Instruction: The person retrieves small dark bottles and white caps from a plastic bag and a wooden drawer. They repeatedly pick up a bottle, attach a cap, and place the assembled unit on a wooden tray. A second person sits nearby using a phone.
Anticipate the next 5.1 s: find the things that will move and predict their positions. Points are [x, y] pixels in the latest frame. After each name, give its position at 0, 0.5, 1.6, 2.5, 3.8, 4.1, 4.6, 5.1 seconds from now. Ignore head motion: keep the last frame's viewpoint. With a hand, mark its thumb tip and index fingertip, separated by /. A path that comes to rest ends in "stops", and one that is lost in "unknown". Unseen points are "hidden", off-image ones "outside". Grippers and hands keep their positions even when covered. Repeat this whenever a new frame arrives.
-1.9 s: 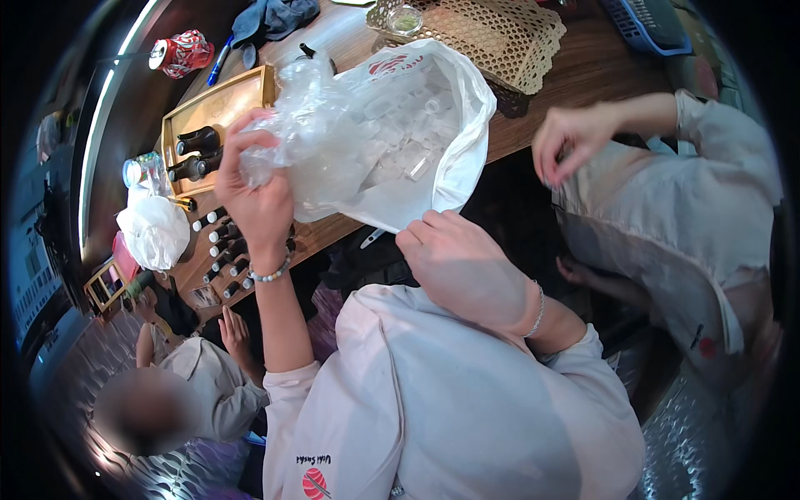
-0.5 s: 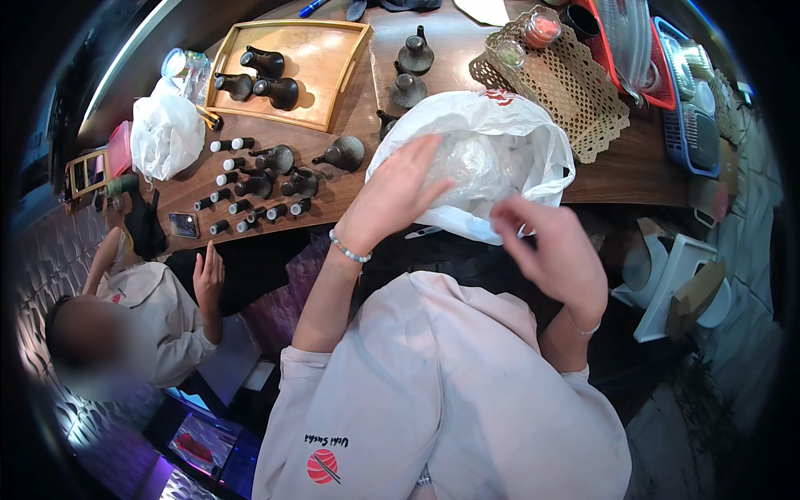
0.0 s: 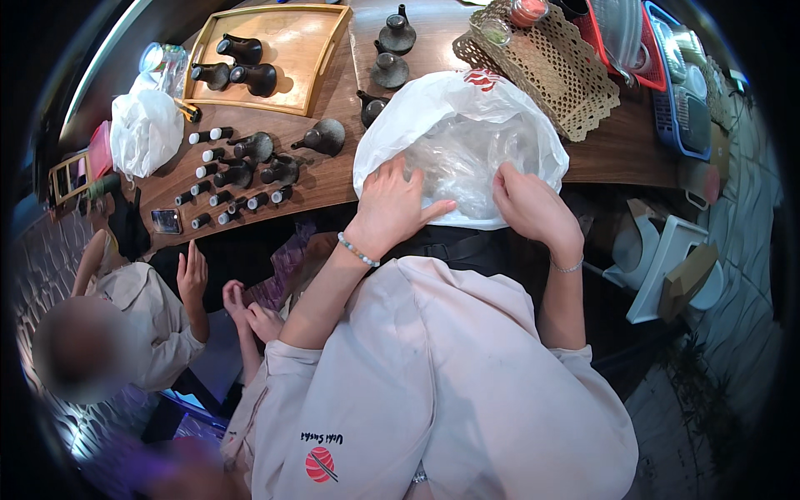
white plastic bag with red logo: [460, 147] [460, 147] [460, 147] [460, 147] [467, 138] stops
clear plastic bag: [460, 162] [461, 160] [475, 160] [485, 179] [467, 173] stops
left hand: [450, 209]/[419, 174] [452, 205]/[429, 183] [393, 115]/[387, 112] [423, 166]/[442, 120] [429, 149]/[422, 140] [440, 153]/[432, 146] [431, 152]/[426, 146] [427, 149]/[421, 144]
right hand: [499, 185]/[507, 185] [490, 180]/[494, 174] [566, 160]/[565, 158] [567, 121]/[560, 111] [453, 118]/[451, 109] [475, 99]/[478, 100] [472, 95]/[476, 87] [474, 95]/[474, 89]

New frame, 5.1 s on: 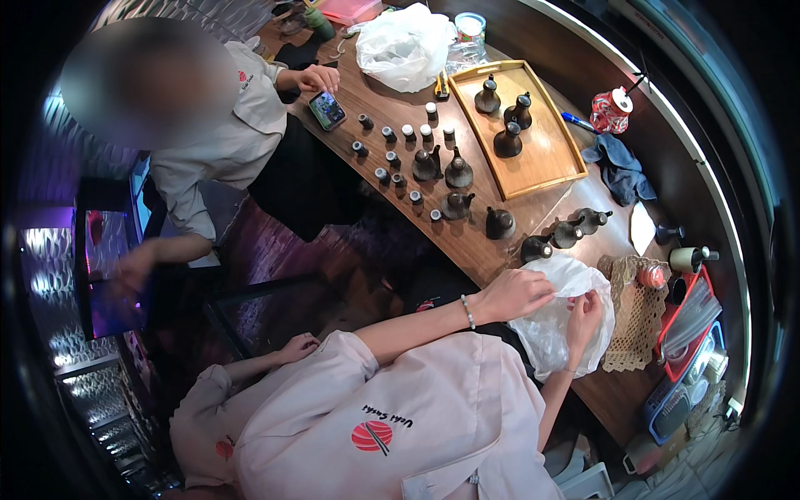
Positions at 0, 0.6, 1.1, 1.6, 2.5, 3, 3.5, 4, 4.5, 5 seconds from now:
white plastic bag with red logo: [562, 312] [563, 315] [561, 317] [556, 317] [577, 328] [563, 315] stops
left hand: [550, 300]/[547, 294] [550, 300]/[547, 294] [550, 300]/[549, 293] [551, 297]/[548, 290] [532, 289]/[530, 282] [521, 305]/[525, 298] [526, 275]/[517, 284] [525, 274]/[515, 285] [528, 290]/[526, 287] [436, 277]/[436, 274]
right hand: [581, 292]/[582, 289] [604, 294]/[606, 285] [604, 291]/[601, 277] [572, 284]/[575, 273] [582, 317]/[591, 310] [562, 293]/[562, 295] [565, 283]/[561, 284] [565, 283]/[559, 286] [576, 291]/[570, 295] [587, 277]/[589, 268]

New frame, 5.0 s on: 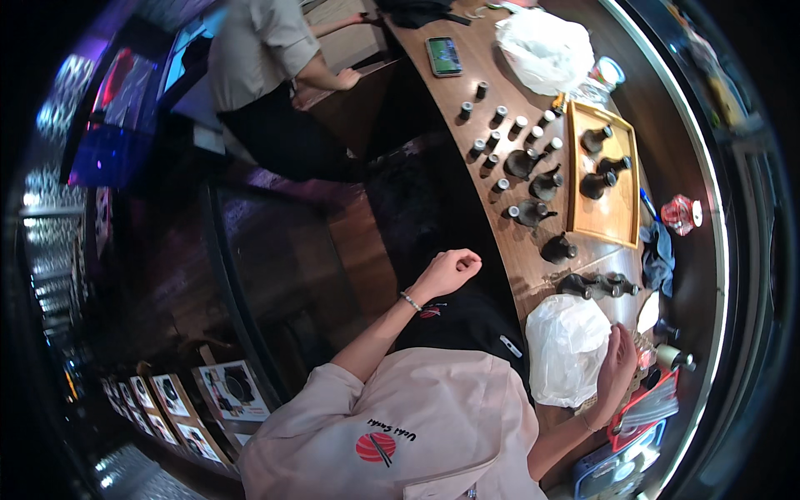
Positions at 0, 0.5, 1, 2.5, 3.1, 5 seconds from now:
left hand: [479, 267]/[477, 263] [425, 255]/[424, 247] [378, 196]/[378, 190] [343, 135]/[343, 126] [346, 137]/[345, 129] unknown
right hand: [613, 330]/[613, 324] [455, 244]/[473, 225] [464, 233]/[490, 228] [422, 310]/[440, 303] [429, 314]/[445, 308] [434, 314]/[450, 305]

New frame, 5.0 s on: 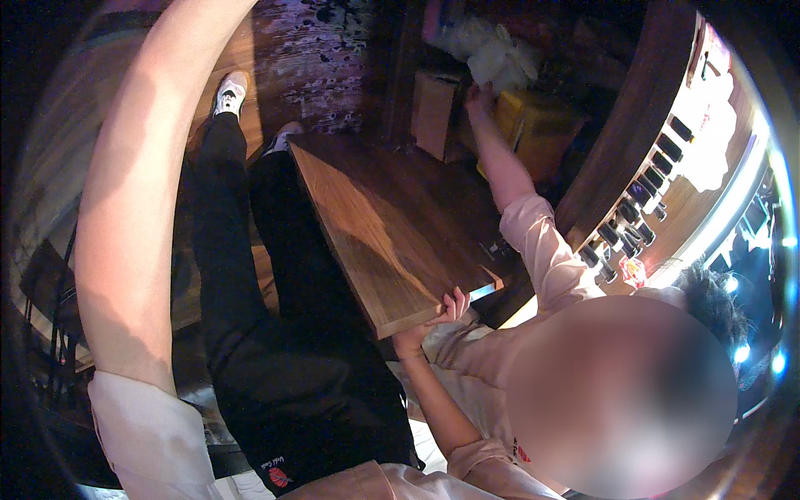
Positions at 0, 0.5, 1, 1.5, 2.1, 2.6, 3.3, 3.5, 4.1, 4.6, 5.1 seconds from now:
wooden cabinet door: [388, 237] [389, 236] [387, 235] [390, 236] [381, 252] [392, 242] [385, 268] [376, 267] [381, 235] [427, 207] [575, 302]
knotted white plastic bag: [502, 60] [502, 60] [502, 60] [502, 60] [502, 60] [501, 59] [480, 62] [484, 74] [404, 21] [246, 122] [665, 380]
right hand: [410, 293]/[448, 298] [403, 293]/[448, 295] [408, 293]/[442, 295] [399, 293]/[434, 295] [403, 315]/[427, 299] [391, 285]/[433, 292] [404, 296]/[431, 303] [403, 294]/[430, 302] [392, 284]/[423, 289] [406, 218]/[468, 228] [593, 297]/[592, 259]

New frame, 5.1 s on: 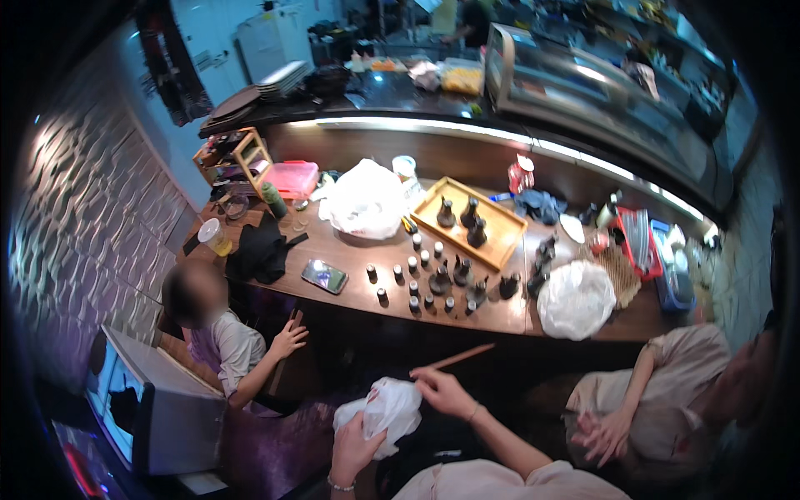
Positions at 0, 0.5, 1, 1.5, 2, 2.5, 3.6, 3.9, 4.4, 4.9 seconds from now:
knotted white plastic bag: [381, 415] [501, 326] [601, 236] [630, 226] [633, 209] [649, 207] [610, 268] [611, 268] [594, 291] [578, 276]
left hand: [387, 432]/[371, 417] [474, 337]/[470, 305] [552, 271]/[555, 254] [574, 244]/[575, 236] [582, 209]/[580, 210] [616, 213]/[629, 203] [571, 270]/[591, 254] [569, 283]/[590, 257] [582, 274]/[591, 252] [566, 269]/[564, 235]
right hand: [417, 387]/[415, 376] [475, 357]/[465, 326] [599, 271]/[599, 248] [631, 262]/[631, 251] [641, 271]/[644, 262] [659, 294]/[656, 284] [570, 318]/[575, 326] [568, 324]/[578, 312] [577, 321]/[580, 319] [583, 310]/[588, 315]

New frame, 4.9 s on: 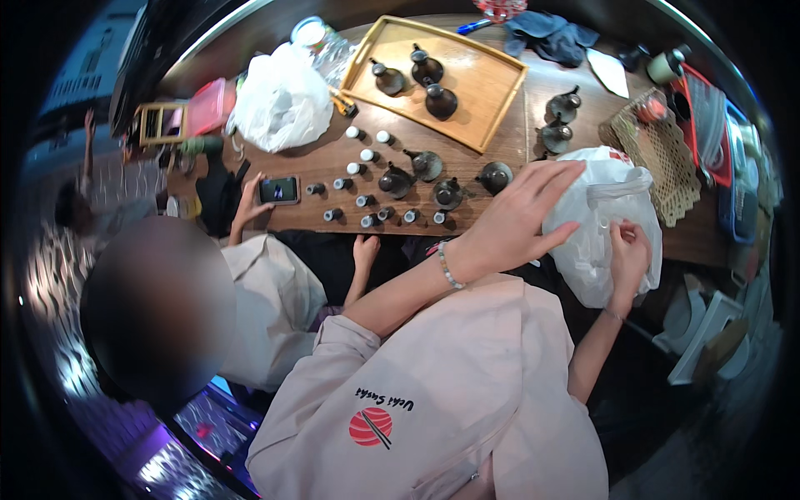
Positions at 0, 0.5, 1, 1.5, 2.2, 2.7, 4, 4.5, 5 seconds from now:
small dark bottle: [411, 216] [411, 216] [400, 221] [379, 192] [444, 205] [461, 220] [520, 247] [478, 212] [410, 136]
white bottle cap: hidden hidden [664, 232] [517, 159] [493, 173] [513, 193] [560, 239] [511, 193] [436, 123]
left hand: [572, 226]/[581, 163] [396, 227]/[382, 214] [421, 221]/[411, 209] [432, 186]/[413, 153] [441, 197]/[504, 147] [473, 212]/[513, 175] [535, 248]/[556, 242] [488, 187]/[513, 212] [438, 141]/[424, 125]
right hand: [614, 223]/[619, 229] [634, 241]/[632, 240] [664, 239]/[663, 217] [511, 180]/[526, 148] [511, 207]/[465, 149] [547, 225]/[519, 160] [549, 274]/[561, 226] [511, 220]/[503, 173] [640, 231]/[658, 192]

